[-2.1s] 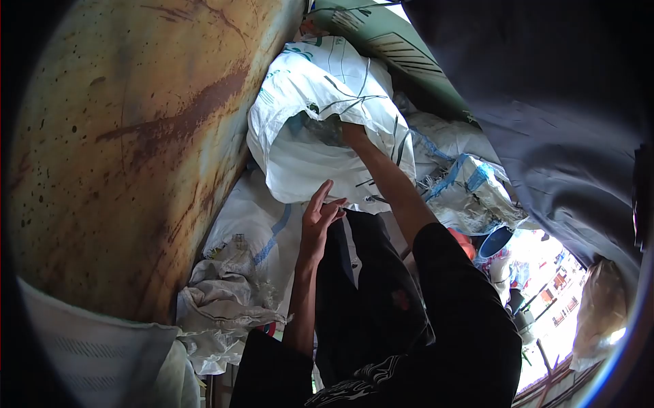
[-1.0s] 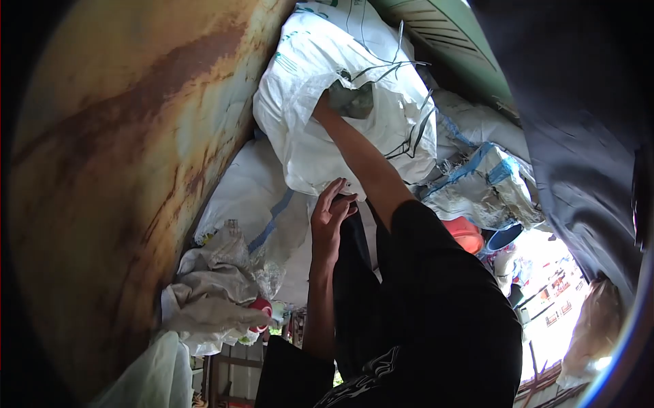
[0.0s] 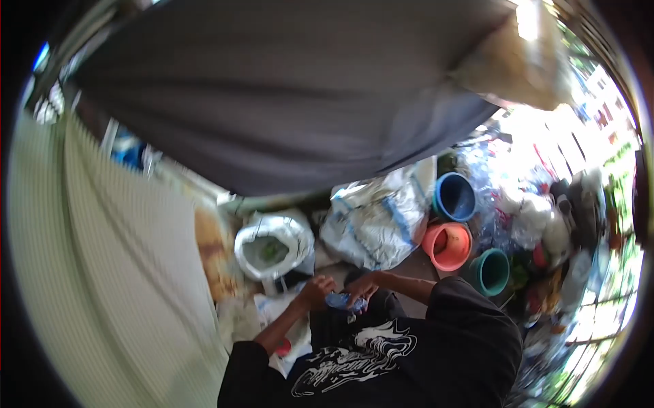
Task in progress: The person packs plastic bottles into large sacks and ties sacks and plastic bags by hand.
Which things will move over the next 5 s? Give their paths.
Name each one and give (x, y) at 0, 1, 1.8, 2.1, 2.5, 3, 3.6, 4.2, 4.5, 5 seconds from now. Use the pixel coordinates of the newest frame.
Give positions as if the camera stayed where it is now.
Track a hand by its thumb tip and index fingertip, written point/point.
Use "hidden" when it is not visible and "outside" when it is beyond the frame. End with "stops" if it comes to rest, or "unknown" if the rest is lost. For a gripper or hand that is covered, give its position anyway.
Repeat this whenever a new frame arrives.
bluish clear plastic bottle: (344, 302) (453, 254) (431, 227) (435, 227) (455, 224) (447, 217) (439, 214) (441, 224) (440, 222) (447, 222)
left hand: (331, 298)/(331, 289) (451, 257)/(455, 246) (387, 249)/(387, 244) (401, 244)/(402, 240) (440, 220)/(446, 215) (434, 208)/(438, 206) (433, 201)/(436, 199) (430, 209)/(432, 208) (427, 212)/(429, 209) (419, 244)/(420, 245)
right hand: (348, 309)/(344, 310) (464, 254)/(448, 245) (439, 241)/(443, 215) (449, 229)/(445, 224) (454, 232)/(454, 233) (442, 230)/(442, 225) (433, 224)/(436, 208) (445, 243)/(441, 225) (445, 241)/(447, 221) (460, 227)/(455, 209)

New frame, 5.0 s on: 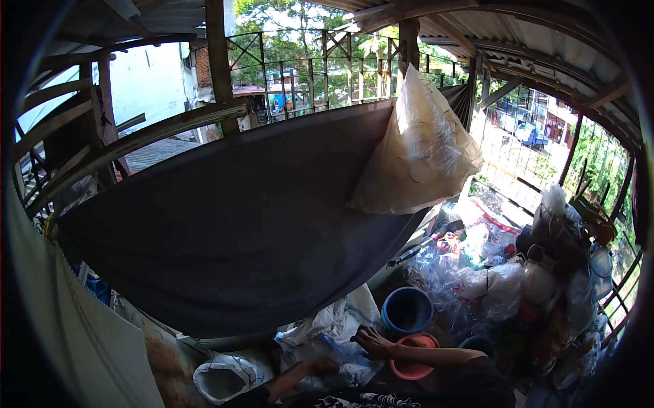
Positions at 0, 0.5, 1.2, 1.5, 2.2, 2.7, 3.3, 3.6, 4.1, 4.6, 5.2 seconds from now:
bluish clear plastic bottle: (346, 352) (341, 334) (344, 354) (344, 342) (342, 348) (345, 353) (348, 356) (349, 363) (350, 350) (349, 360) (356, 362)
left hand: (333, 373)/(337, 373) (326, 347)/(320, 338) (325, 337)/(324, 333) (329, 340)/(328, 334) (330, 362)/(326, 363) (324, 355)/(322, 350) (332, 350)/(336, 337) (340, 357)/(351, 344) (343, 357)/(341, 343) (339, 371)/(340, 367) (347, 369)/(351, 370)
right hand: (365, 353)/(352, 340) (357, 344)/(349, 326) (361, 374)/(342, 365) (357, 359)/(350, 346) (352, 361)/(349, 344) (359, 346)/(359, 351) (362, 345)/(363, 351) (353, 370)/(353, 362) (352, 346)/(360, 347) (341, 342)/(346, 343) (340, 339)/(337, 336)

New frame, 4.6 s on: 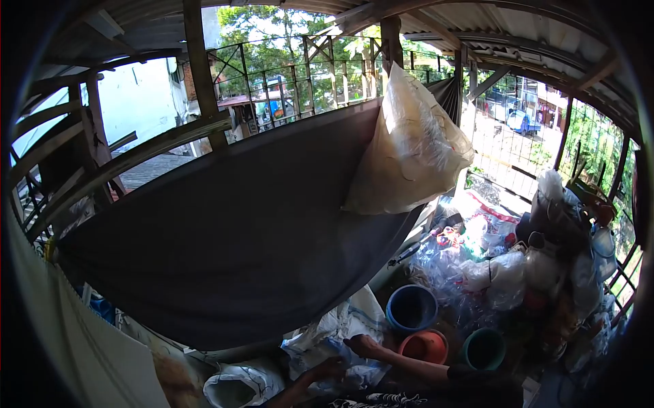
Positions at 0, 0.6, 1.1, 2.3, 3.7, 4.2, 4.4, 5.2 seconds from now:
bluish clear plastic bottle: (355, 362) (361, 364) (352, 362) (330, 365) (373, 325) (344, 330) (348, 337) (348, 337)
white sack with blue stripes: (336, 330) (336, 330) (336, 330) (336, 330) (345, 337) (340, 352) (340, 353) (345, 343)
small knife: hidden hidden hidden hidden (319, 328) (328, 338) (333, 343) (358, 367)
left hand: (345, 375)/(347, 370) (353, 372)/(357, 372) (338, 387)/(340, 385) (325, 387)/(327, 386) (336, 338)/(327, 334) (384, 372)/(387, 366) (374, 377)/(375, 367) (355, 371)/(353, 368)
right hand: (345, 345)/(350, 346) (342, 343)/(340, 340) (351, 344)/(350, 339) (350, 352)/(346, 355) (389, 339)/(386, 339) (364, 344)/(358, 342) (372, 352)/(373, 351) (371, 336)/(372, 335)

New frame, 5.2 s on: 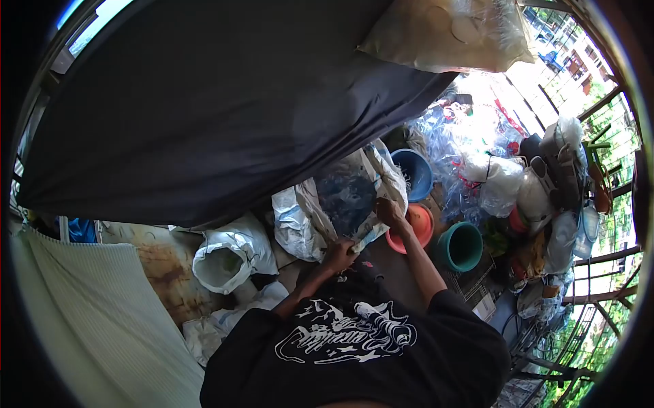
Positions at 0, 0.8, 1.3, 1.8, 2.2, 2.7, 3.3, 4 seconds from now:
left hand: (357, 251)/(355, 246) (357, 268)/(359, 265) (284, 272)/(290, 272) (229, 279)/(234, 277) (228, 265)/(226, 264) (234, 263)/(230, 263) (241, 268)/(237, 268) (233, 265)/(234, 269)
right hand: (376, 208)/(376, 206) (347, 242)/(346, 235) (292, 257)/(295, 262) (239, 276)/(244, 278) (224, 263)/(227, 264) (228, 251)/(229, 248) (227, 255)/(229, 252) (223, 244)/(226, 241)

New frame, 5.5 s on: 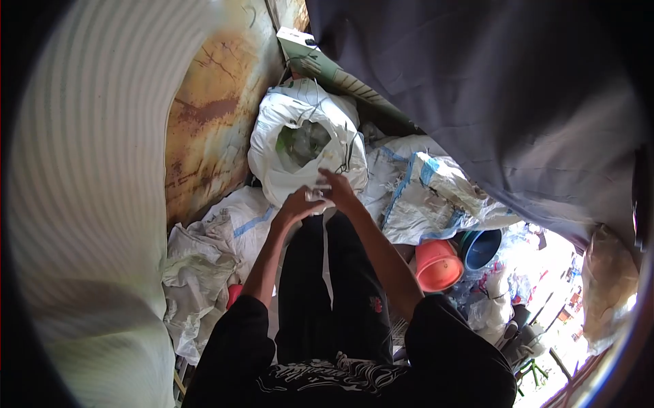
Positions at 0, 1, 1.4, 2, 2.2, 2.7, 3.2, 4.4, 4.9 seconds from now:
small clear plastic bottle: (318, 192) (413, 322) (444, 342) (463, 357) (458, 353) (452, 338) (471, 327) (480, 323) (474, 315)
left hand: (323, 202)/(312, 196) (404, 328)/(413, 317) (447, 342)/(455, 335) (473, 352)/(480, 352) (463, 341)/(471, 340) (445, 326)/(457, 320) (462, 314)/(470, 308) (475, 309)/(483, 304) (463, 307)/(462, 296)
right hand: (324, 171)/(321, 174) (415, 325)/(419, 317) (443, 345)/(442, 338) (452, 363)/(450, 355) (456, 359)/(454, 349) (459, 353)/(457, 339) (475, 349)/(473, 334) (483, 340)/(483, 327) (481, 336)/(480, 325)

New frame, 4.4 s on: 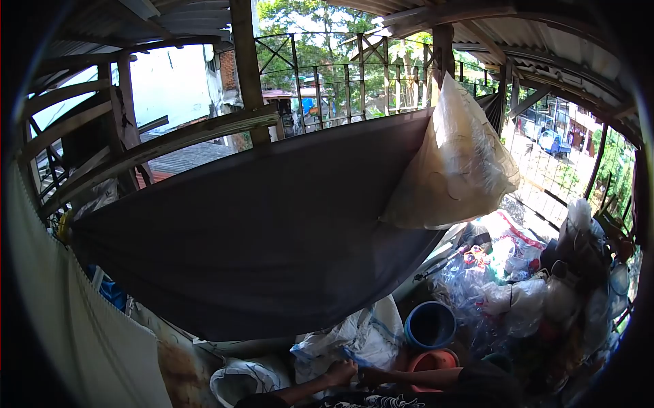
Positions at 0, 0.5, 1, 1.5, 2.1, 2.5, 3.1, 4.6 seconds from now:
small clear plastic bottle: (357, 376) (357, 377) (356, 378) (353, 372) (360, 372) (357, 352) (352, 356) (334, 372)
left hand: (348, 375)/(350, 368) (359, 381)/(352, 378) (353, 382)/(353, 376) (349, 370)/(348, 360) (355, 369)/(352, 366) (350, 351)/(352, 339) (348, 362)/(347, 355) (326, 389)/(332, 388)
right hand: (355, 381)/(350, 376) (353, 381)/(350, 377) (353, 376)/(353, 369) (350, 377)/(346, 380) (355, 380)/(359, 369) (359, 358)/(364, 354) (356, 364)/(358, 358) (344, 370)/(334, 362)

